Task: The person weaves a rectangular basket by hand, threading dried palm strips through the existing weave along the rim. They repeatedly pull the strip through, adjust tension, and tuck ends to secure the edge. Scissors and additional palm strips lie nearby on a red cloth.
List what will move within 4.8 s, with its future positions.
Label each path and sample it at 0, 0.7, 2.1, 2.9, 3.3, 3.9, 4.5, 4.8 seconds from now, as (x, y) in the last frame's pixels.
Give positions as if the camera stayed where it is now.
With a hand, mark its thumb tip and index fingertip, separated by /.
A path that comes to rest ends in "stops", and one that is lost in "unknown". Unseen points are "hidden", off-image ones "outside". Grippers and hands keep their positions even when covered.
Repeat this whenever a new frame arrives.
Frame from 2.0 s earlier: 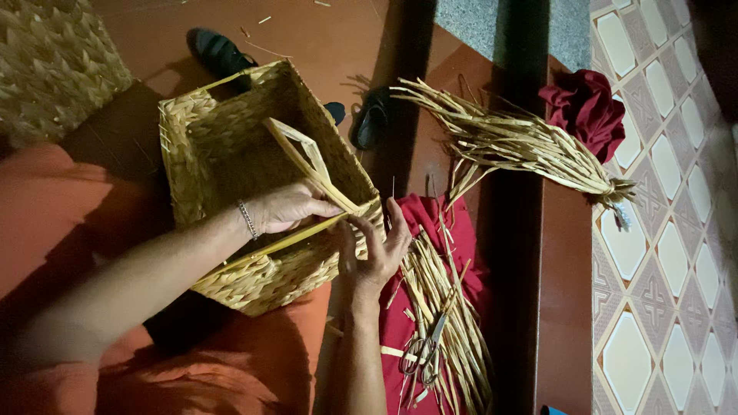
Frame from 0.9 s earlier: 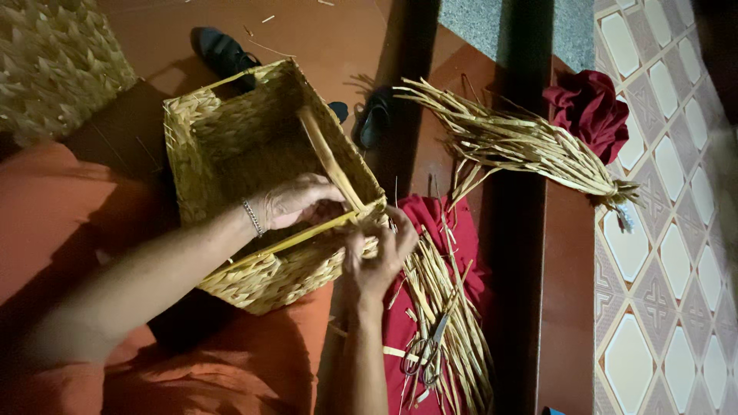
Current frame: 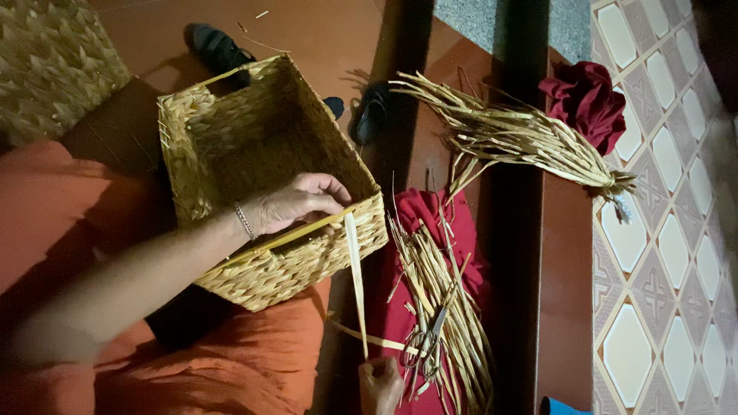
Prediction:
rectangular woven basket with handle slots: (268, 181) (267, 185) (270, 193) (273, 202) (273, 207) (273, 209) stops
long flat dried palm strip: (356, 280) (342, 255) (277, 138) (277, 153) (325, 215) (283, 162) (304, 178) (312, 181)
left hand: (342, 210)/(347, 204) (340, 217)/(338, 220) (296, 145)/(299, 144) (208, 79)/(186, 17) (300, 237)/(328, 195) (253, 113)/(248, 121) (341, 235)/(345, 219) (343, 237)/(349, 225)
right hand: (370, 362)/(373, 362) (340, 253)/(340, 271) (350, 232)/(395, 205) (355, 240)/(395, 213) (357, 247)/(399, 218) (355, 248)/(398, 219) (359, 253)/(400, 223) (359, 253)/(403, 225)

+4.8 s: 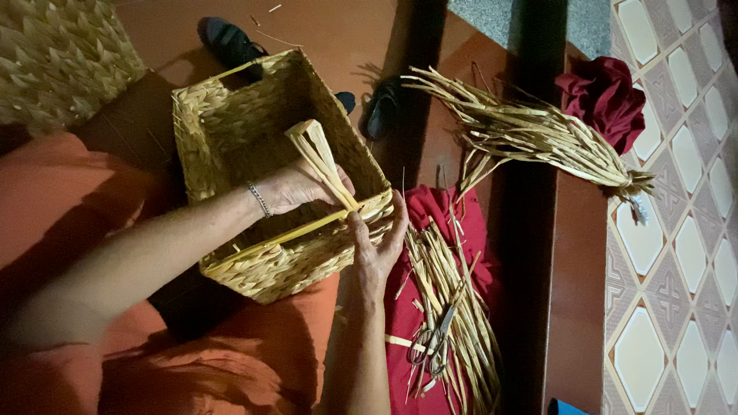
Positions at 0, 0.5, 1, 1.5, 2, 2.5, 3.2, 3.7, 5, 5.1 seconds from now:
rectangular woven basket with handle slots: (280, 174) (282, 177) (282, 178) (280, 180) (279, 185) (280, 187) (278, 191) (276, 193) stops
long flat dried palm strip: (316, 150) (339, 153) (330, 164) (324, 186) (377, 291) (350, 256) (353, 272) (282, 311) (353, 288) (357, 290)
left hand: (341, 203)/(348, 192) (346, 208)/(361, 193) (344, 208)/(347, 179) (335, 177)/(339, 179) (346, 227)/(355, 219) (333, 233)/(334, 222) (335, 242)/(332, 239) (344, 252)/(337, 238) (290, 278)/(277, 278) (293, 273)/(278, 276)
right hand: (354, 214)/(396, 192) (357, 218)/(396, 195) (354, 222)/(378, 216) (371, 258)/(374, 258) (399, 354)/(398, 350) (365, 250)/(366, 239) (354, 268)/(350, 293) (282, 307)/(291, 325) (366, 298)/(366, 307) (370, 310)/(370, 317)

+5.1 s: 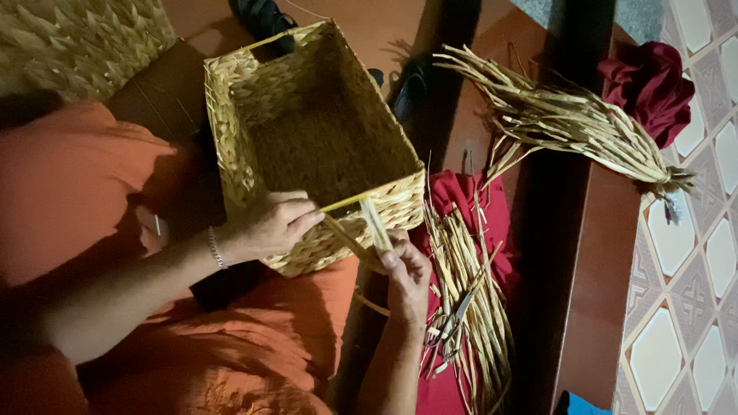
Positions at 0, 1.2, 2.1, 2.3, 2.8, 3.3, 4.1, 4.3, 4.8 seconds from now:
rectangular woven basket with handle slots: (310, 148) (322, 155) stops
long flat dried palm strip: (377, 240) (407, 247) (338, 260) (300, 252) (292, 131) (316, 150) (363, 211) (364, 222) (363, 236)
left hand: (321, 219)/(307, 221) (352, 211)/(370, 198) (356, 217)/(364, 171) (360, 180)/(372, 164) (341, 159)/(348, 168) (328, 187)/(330, 190) (377, 169)/(361, 179) (373, 171)/(361, 189) (360, 223)/(367, 182)
right hand: (389, 257)/(387, 265) (418, 264)/(405, 269) (321, 266)/(331, 266) (330, 256)/(330, 266) (404, 170)/(455, 152) (357, 189)/(356, 180) (356, 223)/(361, 236) (355, 242)/(363, 251) (350, 269)/(358, 292)

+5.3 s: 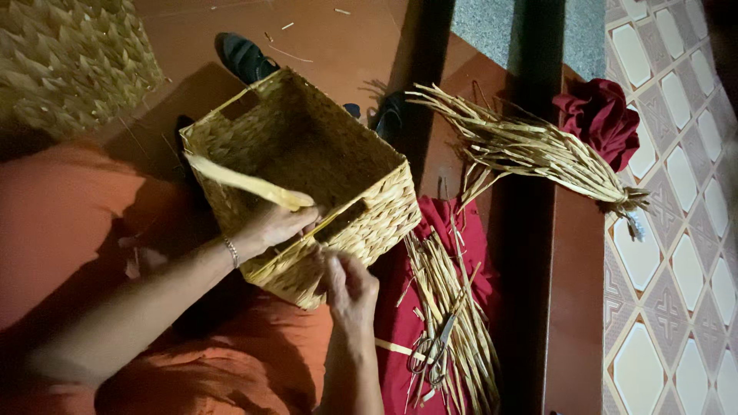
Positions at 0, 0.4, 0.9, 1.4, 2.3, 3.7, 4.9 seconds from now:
long flat dried palm strip: (259, 188) (291, 181) (339, 239) (335, 253) (277, 179) (332, 271) (332, 242)
left hand: (317, 213)/(315, 221) (310, 221)/(305, 222) (357, 207)/(339, 206) (347, 199)/(336, 216) (314, 222)/(314, 219) (338, 222)/(344, 215) (335, 231)/(330, 235)
right hand: (332, 260)/(327, 252) (331, 227)/(329, 218) (330, 248)/(337, 253) (325, 281)/(338, 281) (333, 246)/(339, 224) (319, 306)/(337, 317) (334, 262)/(349, 234)

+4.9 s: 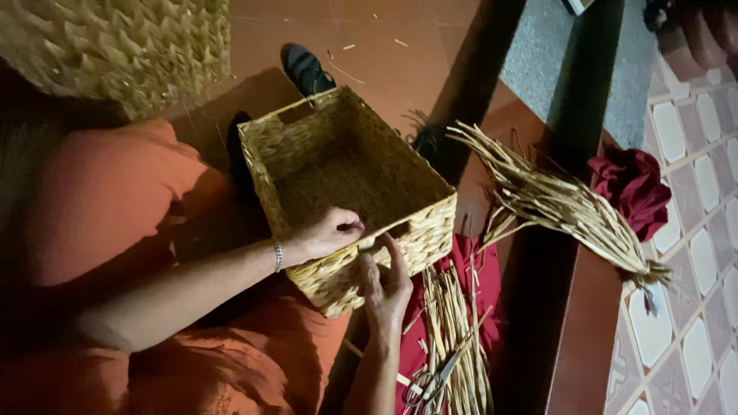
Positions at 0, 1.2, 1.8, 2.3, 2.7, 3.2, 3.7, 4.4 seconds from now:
rectangular woven basket with handle slots: (345, 199) (335, 208) (332, 208) (329, 211) (328, 214) (326, 215) stops
long flat dried palm strip: (366, 241) (347, 297) (275, 240) (353, 271) (350, 284) (346, 306) (341, 309) (253, 298)
left hand: (369, 232)/(363, 235) (359, 238)/(346, 244) (327, 250)/(333, 246) (339, 252)/(344, 219) (347, 268)/(357, 237) (355, 267)/(342, 262) (352, 266)/(331, 270) (318, 282)/(336, 268)
right hand: (367, 258)/(383, 237) (326, 326)/(343, 342) (333, 304)/(333, 323) (356, 287)/(366, 273) (352, 285)/(359, 276) (344, 314)/(355, 325) (343, 335)/(342, 344) (326, 326)/(320, 333)

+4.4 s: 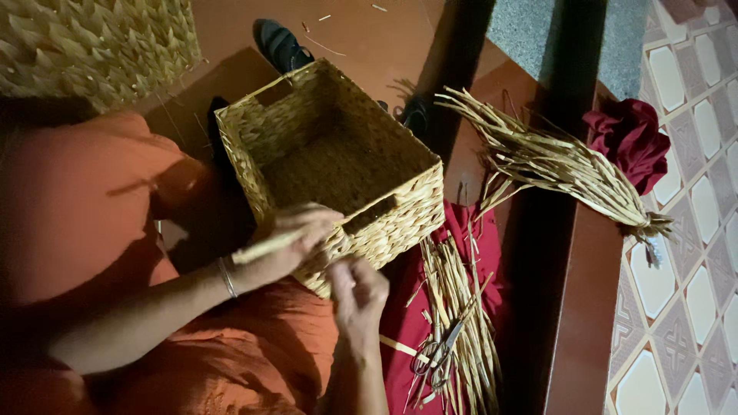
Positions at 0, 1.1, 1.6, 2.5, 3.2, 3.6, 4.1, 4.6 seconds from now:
long flat dried palm strip: (274, 244) (302, 187) (305, 185) (315, 217) (322, 221) (327, 221) (331, 252) (335, 280)
left hand: (327, 228)/(341, 217) (301, 178)/(299, 145) (285, 164)/(289, 151) (312, 225)/(318, 214) (325, 236)/(326, 224) (323, 234)/(325, 223) (325, 233)/(331, 223) (324, 248)/(325, 231)
right hand: (337, 262)/(333, 270) (342, 236)/(347, 227) (338, 236)/(350, 229) (338, 251)/(354, 221) (331, 244)/(358, 228) (331, 249)/(336, 240) (343, 276)/(348, 274) (343, 317)/(347, 307)

